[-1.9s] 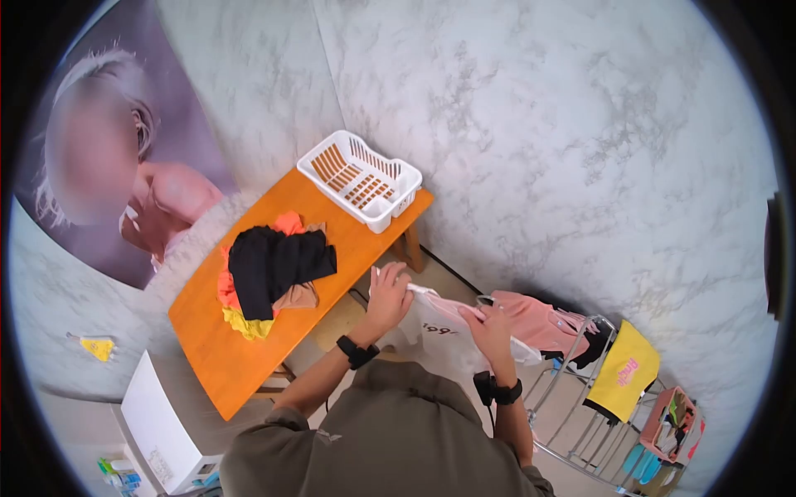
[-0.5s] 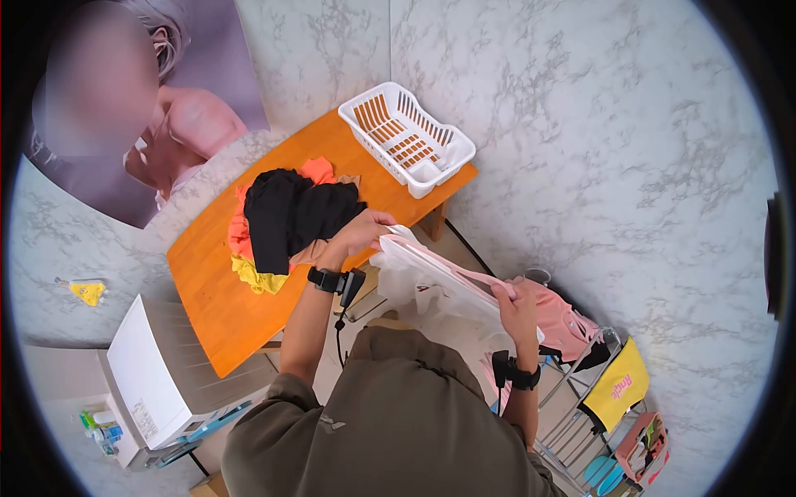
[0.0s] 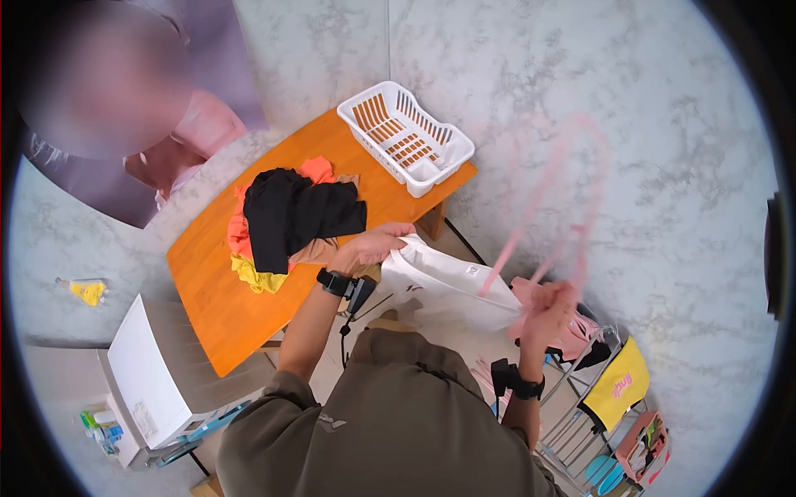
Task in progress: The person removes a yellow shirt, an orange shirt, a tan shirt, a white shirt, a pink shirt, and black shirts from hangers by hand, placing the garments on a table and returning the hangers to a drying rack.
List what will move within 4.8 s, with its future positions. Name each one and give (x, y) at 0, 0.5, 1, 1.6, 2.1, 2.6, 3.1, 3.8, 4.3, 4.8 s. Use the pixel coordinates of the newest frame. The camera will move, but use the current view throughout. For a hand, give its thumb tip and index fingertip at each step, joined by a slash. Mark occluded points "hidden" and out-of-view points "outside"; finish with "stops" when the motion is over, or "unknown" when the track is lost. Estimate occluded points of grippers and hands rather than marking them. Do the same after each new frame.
white shirt: (442, 290) (358, 234) (263, 187) (268, 203) stops
pink hanger: (556, 211) (606, 254) (506, 255) (521, 323) (542, 361) (533, 375) (518, 391) hidden hidden hidden
pink shirt: (566, 326) (566, 326) (566, 326) (566, 326) (566, 326) (566, 326) (566, 326) (597, 346) (589, 344) (576, 346)
pink hanger: hidden hidden hidden (581, 327) (581, 327) (581, 327) (581, 327) (581, 326) (567, 329) (554, 333)
left hand: (409, 248)/(417, 241) (287, 166)/(290, 150) (255, 130)/(246, 124) (486, 303)/(485, 299) (511, 350)/(508, 349) (507, 368)/(504, 365) (493, 369)/(496, 368) (557, 313)/(569, 303) (558, 325)/(554, 321) (523, 326)/(519, 323)
right hand: (562, 284)/(545, 288) (608, 300)/(599, 295) (536, 291)/(531, 286) (533, 333)/(535, 327) (519, 412)/(517, 413) (490, 396)/(485, 403) (496, 390)/(487, 388) (517, 384)/(506, 385) (522, 400)/(512, 400) (547, 375)/(555, 368)

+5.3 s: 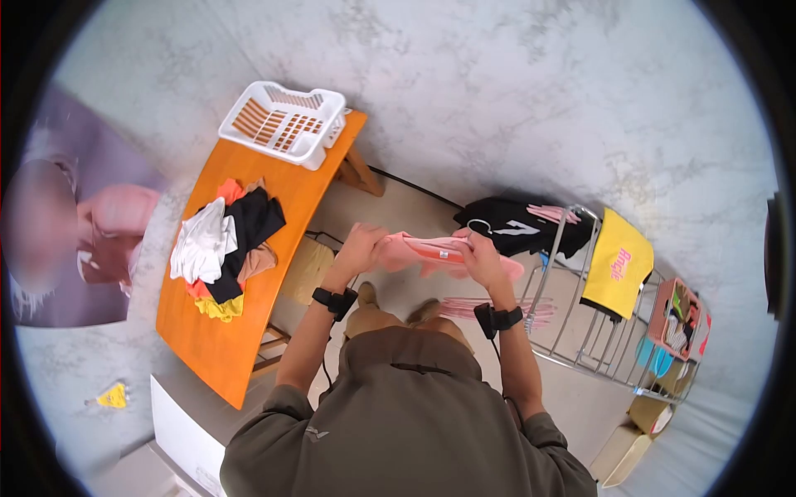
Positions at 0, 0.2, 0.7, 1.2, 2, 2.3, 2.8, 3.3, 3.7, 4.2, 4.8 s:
pink shirt: (433, 256) (405, 255) (395, 247) (377, 240) (383, 250) (375, 258) (286, 263) (182, 233) (222, 239) stops
pink hanger: (435, 242) (403, 232) (372, 225) (360, 222) (477, 132) (489, 157) (439, 197) (397, 222) (374, 219) (436, 250) (507, 282)
left hand: (390, 243)/(384, 241) (356, 232)/(347, 221) (310, 227)/(307, 220) (281, 227)/(287, 221) (295, 246)/(300, 246) (289, 265)/(292, 263) (234, 250)/(240, 248) (70, 258)/(70, 257) (202, 231)/(195, 216) (373, 248)/(369, 249) (471, 277)/(470, 277)
right hand: (459, 244)/(457, 237) (418, 235)/(418, 230) (368, 226)/(369, 219) (372, 226)/(372, 220) (484, 196)/(476, 198) (501, 204)/(494, 206) (454, 218)/(449, 219) (409, 230)/(405, 228) (387, 236)/(390, 233) (435, 248)/(445, 235) (550, 323)/(556, 320)

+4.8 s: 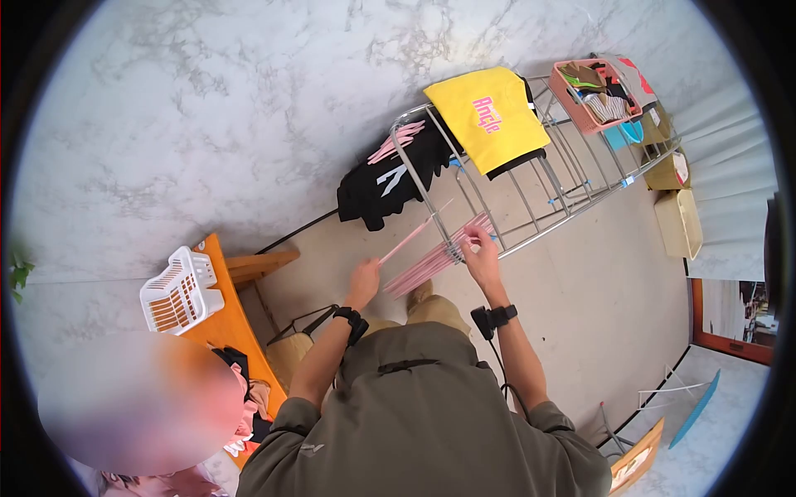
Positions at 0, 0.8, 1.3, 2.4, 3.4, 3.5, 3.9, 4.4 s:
black shirt with white 7: (388, 183) (387, 179) (391, 177) (315, 300) (285, 352) (285, 352) (283, 341) (291, 335)
pink hanger: (392, 150) (388, 151) (396, 160) (298, 296) (248, 362) (247, 362) (251, 343) (214, 317)
left hand: (376, 266)/(376, 266) (351, 195)/(347, 182) (358, 192)/(361, 189) (272, 351)/(268, 344) (232, 408)/(224, 404) (231, 409)/(223, 404) (229, 408)/(226, 401) (238, 397)/(234, 388)
right hand: (463, 238)/(467, 228) (439, 234)/(442, 220) (440, 226)/(445, 220) (300, 292)/(299, 290) (233, 387)/(239, 369) (232, 386)/(240, 368) (234, 352)/(242, 341) (217, 320)/(234, 325)

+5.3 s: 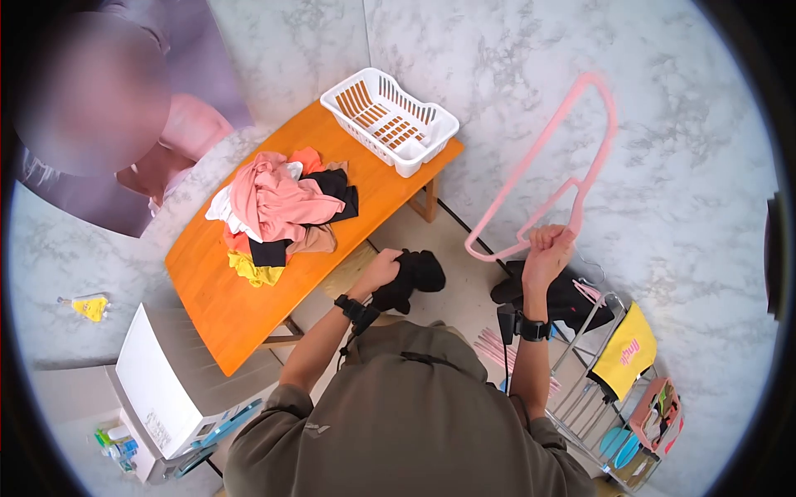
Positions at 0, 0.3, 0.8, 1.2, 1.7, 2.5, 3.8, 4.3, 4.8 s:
black shirt with white 7: (412, 278) (364, 243) (244, 172) (266, 192) stops
pink hanger: (553, 174) (519, 212) (451, 230) (430, 237) (499, 288) (546, 346) hidden hidden hidden
plain black shirt: (562, 296) (562, 296) (562, 296) (562, 296) (562, 296) (562, 296) (566, 301) (559, 305) (533, 302)
pink hanger: hidden hidden hidden hidden (587, 293) (587, 293) (587, 299) (586, 301) (555, 297)
left hand: (395, 265)/(407, 263) (312, 213)/(321, 207) (192, 149)/(183, 139) (314, 202)/(310, 185) (444, 259)/(438, 262) (514, 314)/(509, 312) (561, 295)/(559, 292) (558, 285)/(559, 283) (513, 281)/(514, 279)
right hand: (574, 232)/(550, 239) (552, 253)/(531, 263) (486, 245)/(475, 257) (462, 253)/(454, 265) (519, 283)/(523, 290) (570, 359)/(573, 357) (556, 371)/(559, 370) (574, 371)/(578, 368) (561, 326)/(570, 318)

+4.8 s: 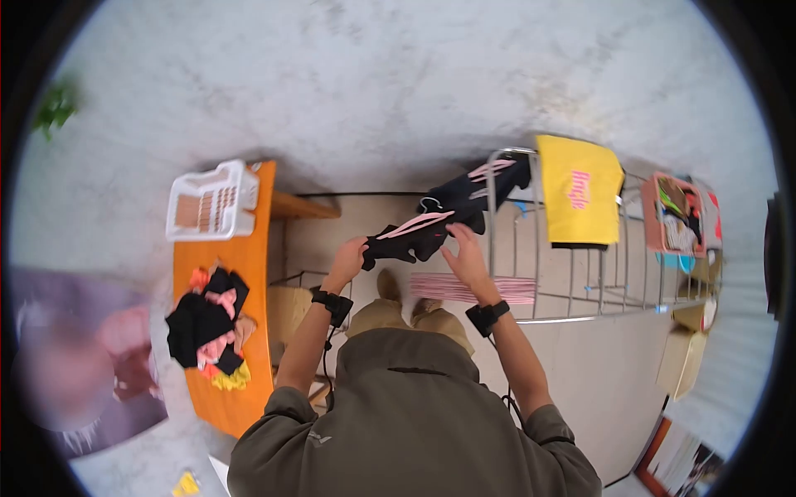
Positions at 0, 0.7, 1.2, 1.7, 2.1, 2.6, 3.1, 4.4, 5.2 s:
plain black shirt: (417, 237) (302, 286) (287, 295) (290, 290) (295, 289) (296, 296) (269, 307) (210, 314) (210, 314)
pink hanger: (417, 224) (254, 284) (236, 294) (246, 291) (252, 292) (235, 286) (249, 202) (298, 269) (454, 265)
left hand: (365, 246)/(366, 243) (234, 301)/(217, 292) (221, 299)/(210, 292) (216, 305)/(212, 296) (222, 318)/(224, 309) (218, 321)/(211, 306) (210, 326)/(199, 319) (257, 280)/(257, 275) (399, 261)/(392, 263)
right hand: (444, 246)/(448, 231) (260, 284)/(268, 277) (230, 302)/(242, 299) (243, 297)/(254, 288) (262, 290)/(269, 285) (258, 282)/(266, 283) (267, 230)/(276, 242) (328, 266)/(336, 260) (495, 259)/(500, 251)

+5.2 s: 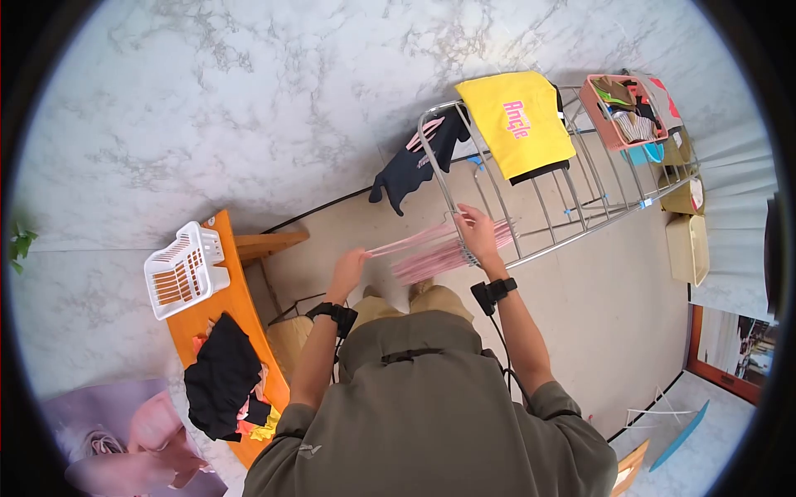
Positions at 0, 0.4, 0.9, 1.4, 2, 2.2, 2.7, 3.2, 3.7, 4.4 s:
navy printed shirt: (417, 164) (417, 164) (420, 151) (425, 155) (359, 230) (337, 256) (304, 293) (296, 308) (282, 322) (287, 316)
pink hanger: (424, 134) (424, 134) (424, 130) (424, 142) (356, 218) (331, 246) (271, 296) (266, 313) (251, 327) (256, 312)
left hand: (368, 254)/(363, 258) (382, 260)/(378, 263) (381, 174)/(379, 158) (390, 166)/(387, 167) (313, 258)/(312, 252) (288, 286)/(286, 284) (255, 319)/(248, 314) (247, 345)/(240, 338) (228, 354)/(216, 348) (226, 362)/(228, 357)
right hand: (457, 216)/(460, 206) (462, 218)/(462, 214) (455, 222)/(464, 222) (458, 229)/(466, 224) (381, 218)/(380, 199) (344, 240)/(341, 233) (261, 302)/(267, 297) (249, 327)/(253, 324) (243, 342)/(244, 336) (247, 318)/(256, 314)

